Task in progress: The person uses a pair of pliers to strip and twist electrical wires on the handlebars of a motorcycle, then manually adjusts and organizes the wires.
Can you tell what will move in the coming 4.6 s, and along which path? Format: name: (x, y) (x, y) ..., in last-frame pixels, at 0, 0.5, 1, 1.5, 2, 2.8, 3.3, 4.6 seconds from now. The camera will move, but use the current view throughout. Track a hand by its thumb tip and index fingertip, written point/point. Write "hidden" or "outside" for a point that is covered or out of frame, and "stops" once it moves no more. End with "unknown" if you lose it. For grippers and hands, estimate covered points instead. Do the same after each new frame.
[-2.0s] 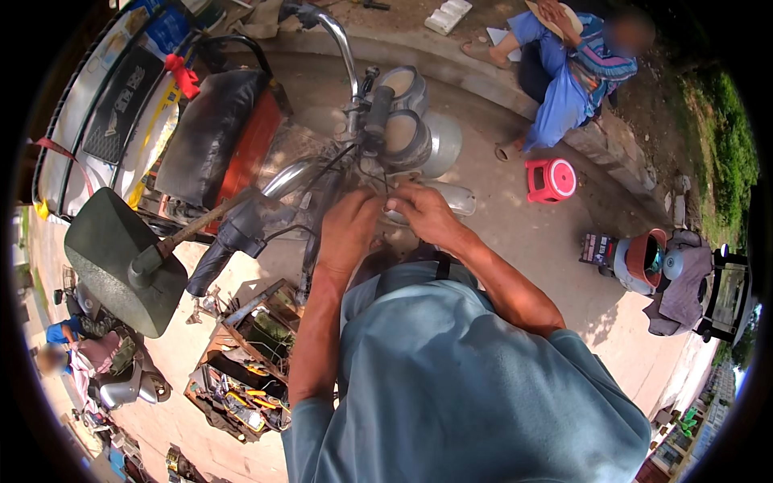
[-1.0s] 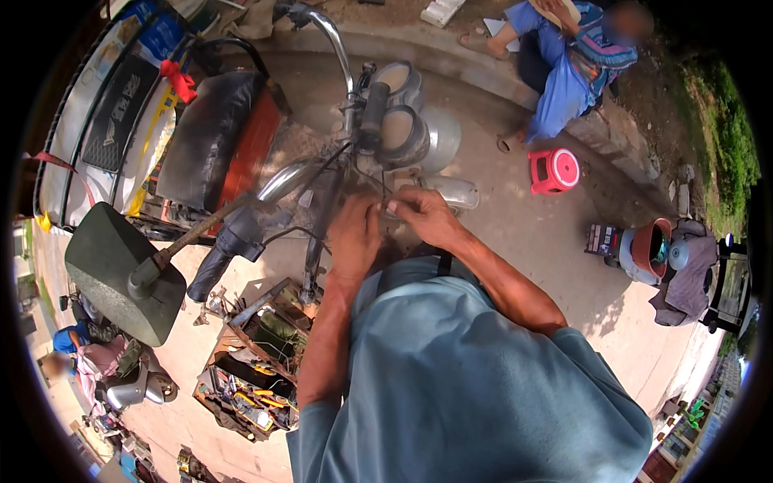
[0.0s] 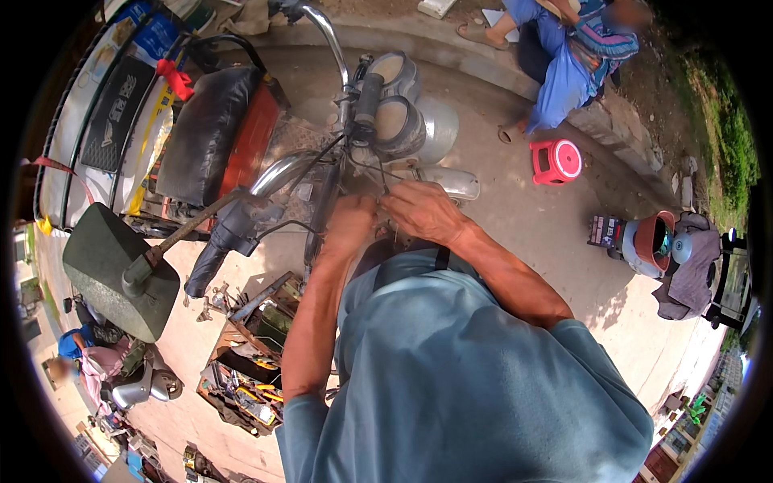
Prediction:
thin black electrical wires: (382, 185) (382, 178) (382, 177) (384, 175) (385, 164) (380, 172) (383, 180) (378, 176)
left hand: (370, 199)/(372, 211) (370, 184)/(365, 186) (376, 180)/(370, 188) (373, 164)/(373, 179) (388, 188)/(385, 173) (361, 175)/(362, 173) (380, 208)/(364, 185) (368, 197)/(368, 190)
right hand: (395, 214)/(387, 203) (391, 197)/(389, 190) (391, 196)/(389, 190) (395, 177)/(391, 176) (395, 172)/(389, 175) (391, 175)/(393, 168) (397, 171)/(399, 167) (389, 194)/(385, 187)

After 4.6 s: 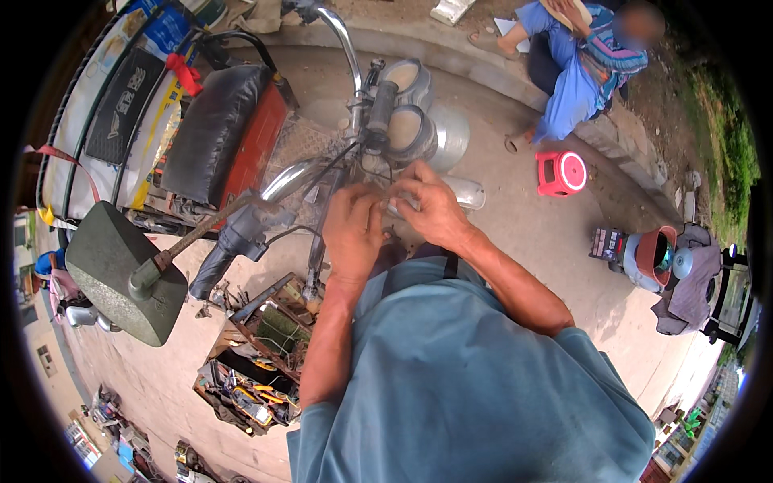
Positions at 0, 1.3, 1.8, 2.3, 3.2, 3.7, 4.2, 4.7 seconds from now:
left hand: (375, 205)/(376, 197) (377, 205)/(375, 202) (376, 207)/(377, 201) (381, 214)/(377, 208) (374, 208)/(371, 196) (373, 216)/(384, 201) (373, 208)/(376, 215) (371, 204)/(369, 213)

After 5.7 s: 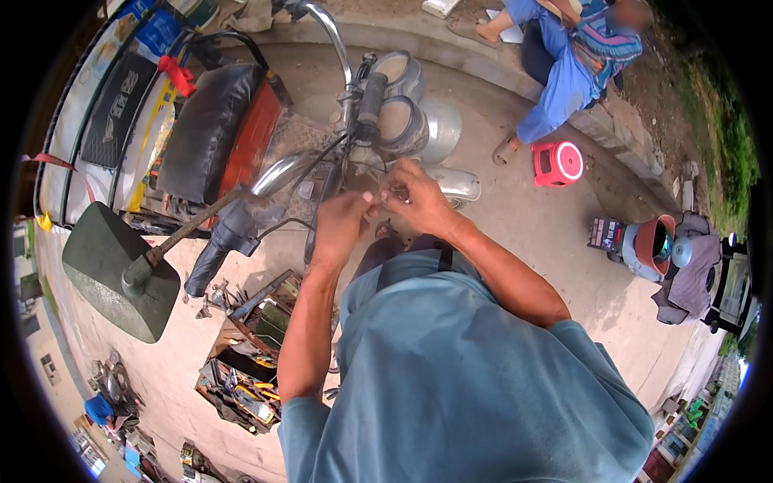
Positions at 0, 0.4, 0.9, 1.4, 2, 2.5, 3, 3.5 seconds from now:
left hand: (368, 195)/(372, 204) (358, 202)/(367, 189) (366, 190)/(374, 195) (361, 194)/(362, 185) (369, 187)/(374, 193) (376, 195)/(368, 189) (366, 201)/(366, 198) (372, 209)/(372, 203)
right hand: (386, 198)/(388, 189) (384, 196)/(384, 190) (384, 196)/(384, 185) (384, 190)/(384, 182) (386, 191)/(385, 182) (385, 187)/(386, 178) (400, 192)/(396, 182) (404, 200)/(396, 192)

